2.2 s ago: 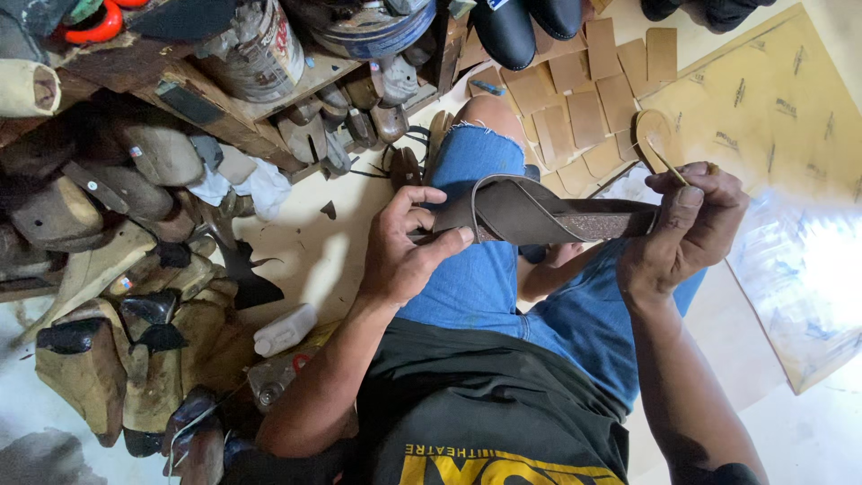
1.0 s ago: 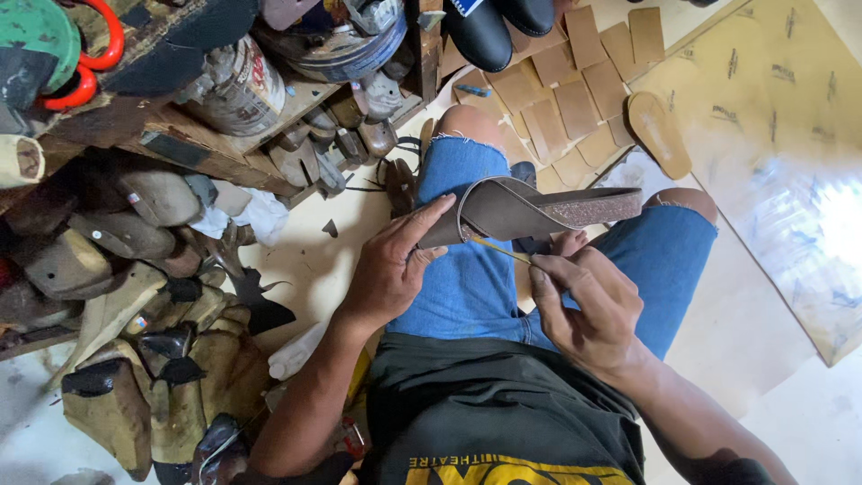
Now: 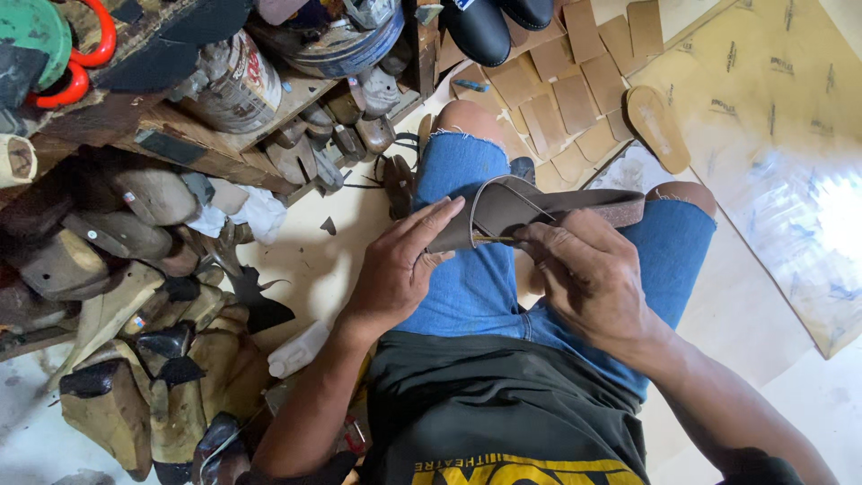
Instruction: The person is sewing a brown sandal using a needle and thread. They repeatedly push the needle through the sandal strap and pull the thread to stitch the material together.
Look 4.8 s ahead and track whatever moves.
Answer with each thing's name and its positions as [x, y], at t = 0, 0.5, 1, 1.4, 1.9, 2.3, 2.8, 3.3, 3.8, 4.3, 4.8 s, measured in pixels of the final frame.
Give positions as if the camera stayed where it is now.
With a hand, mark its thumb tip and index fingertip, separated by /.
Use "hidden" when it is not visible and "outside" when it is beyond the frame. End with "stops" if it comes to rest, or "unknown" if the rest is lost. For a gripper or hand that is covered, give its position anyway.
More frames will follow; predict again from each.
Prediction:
thin needle-like wooden stick: [501, 240] [500, 242] [502, 245] [504, 240] [502, 245] [500, 240] hidden hidden hidden hidden outside
right hand: [524, 239]/[517, 235] [523, 238]/[515, 242] [532, 244]/[524, 251] [530, 242]/[516, 235] [553, 248]/[539, 253] [568, 235]/[542, 240] [560, 253]/[531, 238] outside outside outside outside

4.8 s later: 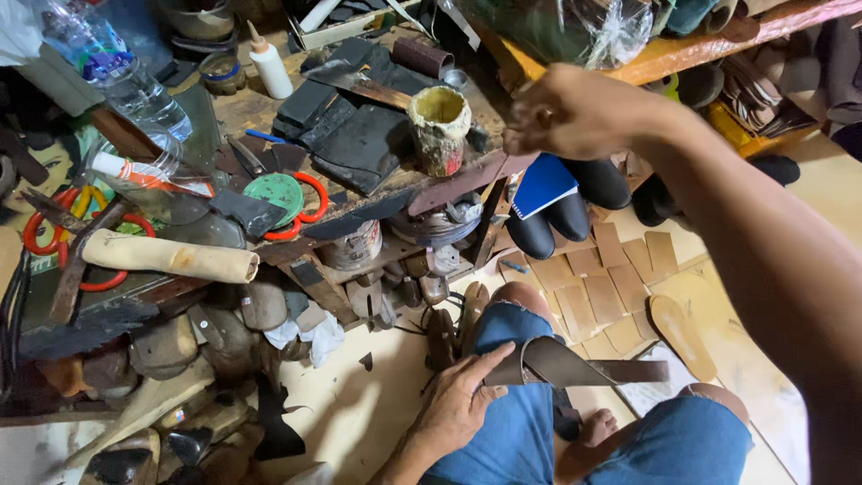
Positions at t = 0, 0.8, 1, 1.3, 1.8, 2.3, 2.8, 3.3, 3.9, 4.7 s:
brown cross-strap sandal: [566, 368] [569, 359] [567, 358] [565, 355] [554, 354] [548, 354] [545, 358] [545, 358] [547, 358] [559, 363]
thin needle-like wooden stick: [506, 139] [562, 376] [560, 374] [555, 371] [538, 370] [537, 371] [538, 373] [540, 375] [540, 379] hidden
right hand: [521, 140]/[533, 156] [590, 385]/[587, 376] [584, 378]/[582, 371] [576, 376]/[576, 369] [559, 366]/[560, 362] [551, 368]/[547, 368] [555, 377]/[558, 384] [555, 372]/[560, 381] [554, 379]/[558, 383] [583, 382]/[579, 397]

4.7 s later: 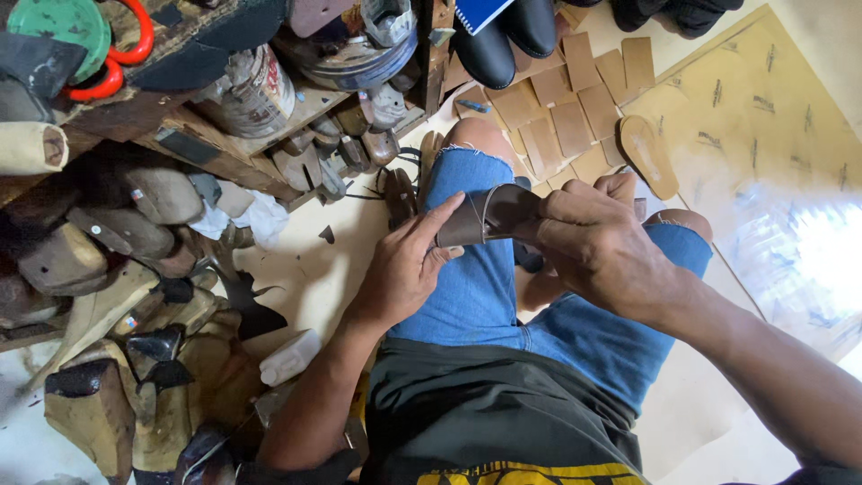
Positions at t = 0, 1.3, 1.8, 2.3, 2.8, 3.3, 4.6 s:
brown cross-strap sandal: [519, 214] [533, 204] [529, 219] [530, 216] [529, 219] [530, 220] [532, 246]
thin needle-like wooden stick: hidden [637, 144] [653, 165] [645, 160] [544, 229] [510, 247] [669, 157]
left hand: [466, 245]/[469, 190] [459, 244]/[463, 194] [459, 243]/[438, 187] [458, 240]/[438, 191] [463, 248]/[465, 204] [463, 245]/[467, 205] [431, 274]/[471, 266]
right hand: [546, 232]/[541, 250] [666, 165]/[663, 167] [667, 187]/[664, 185] [664, 181]/[660, 176] [603, 231]/[594, 232] [563, 265]/[540, 261] [690, 165]/[686, 174]

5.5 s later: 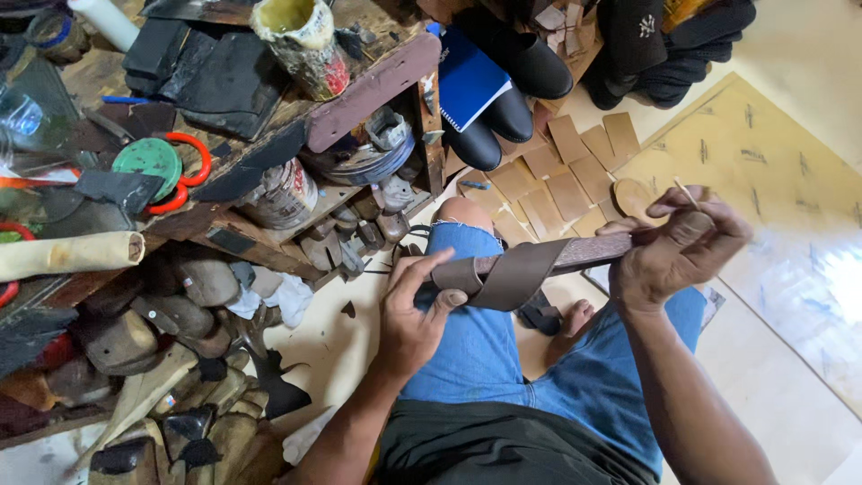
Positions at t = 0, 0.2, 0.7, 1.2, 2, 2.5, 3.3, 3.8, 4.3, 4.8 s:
brown cross-strap sandal: [528, 267] [527, 269] [434, 257] [379, 288] [395, 283] [420, 282] [427, 280] [470, 328] [479, 342] [478, 352]
thin needle-like wooden stick: [688, 195] [681, 204] [629, 214] outside outside [365, 36] [455, 128] [462, 277] [443, 301] [428, 308]
left hand: [456, 293]/[442, 246] [460, 292]/[454, 261] [363, 282]/[368, 258] [323, 321]/[320, 300] [338, 312]/[341, 296] [354, 307]/[356, 286] [357, 302]/[359, 281] [384, 317]/[402, 293] [389, 322]/[416, 301] [390, 327]/[421, 309]
right hand: [699, 206]/[699, 208] [695, 213]/[701, 220] [653, 201]/[648, 203] outside outside outside [482, 101]/[500, 112] [480, 272]/[478, 268] [475, 301]/[464, 288] [459, 312]/[447, 298]

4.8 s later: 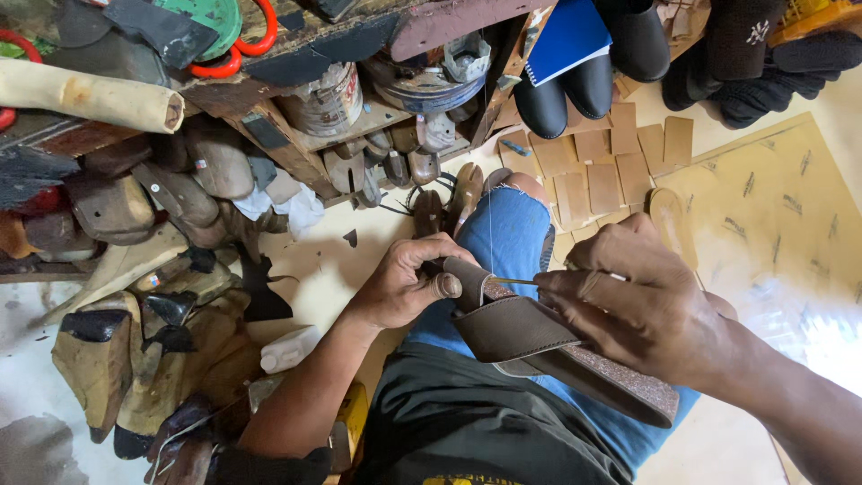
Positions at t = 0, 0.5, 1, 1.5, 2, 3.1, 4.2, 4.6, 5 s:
brown cross-strap sandal: [539, 337] [533, 341] [538, 340] [529, 330] [528, 325] [531, 318] [553, 338] [553, 340] [554, 319]
thin needle-like wooden stick: [517, 282] [511, 285] [506, 287] [514, 280] [518, 287] [527, 279] [545, 293] [546, 294] [556, 274]
left hand: [455, 286]/[479, 272] [457, 290]/[480, 274] [461, 290]/[480, 272] [464, 286]/[477, 271] [469, 292]/[479, 271] [467, 293]/[474, 268] [473, 302]/[482, 277] [472, 302]/[484, 277] [472, 289]/[482, 264]
right hand: [555, 298]/[543, 277] [537, 328]/[568, 328] [549, 313]/[530, 301] [530, 318]/[582, 323] [552, 303]/[541, 296] [564, 297]/[577, 288] [590, 308]/[579, 285] [605, 306]/[580, 287] [618, 292]/[606, 271]

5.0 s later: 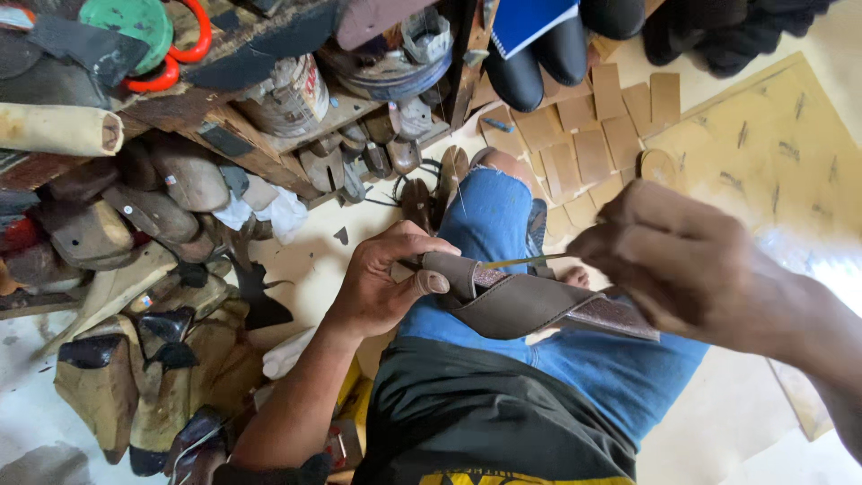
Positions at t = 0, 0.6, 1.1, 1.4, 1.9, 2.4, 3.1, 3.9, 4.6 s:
brown cross-strap sandal: [533, 304] [453, 226] [442, 226] [460, 230] [467, 236] [439, 230] [513, 305] [519, 309] [526, 316]
thin needle-like wooden stick: [525, 260] outside outside outside outside outside [509, 263] stops
left hand: [446, 283]/[457, 255] [373, 246]/[376, 219] [367, 242]/[369, 219] [383, 240]/[387, 218] [389, 245]/[392, 220] [357, 244]/[357, 218] [420, 281]/[438, 248] [426, 283]/[445, 253] [434, 287]/[449, 258]
right hand: [588, 272]/[575, 252] outside outside outside outside outside [548, 249]/[542, 251] [547, 261]/[531, 251] [557, 255]/[533, 253]

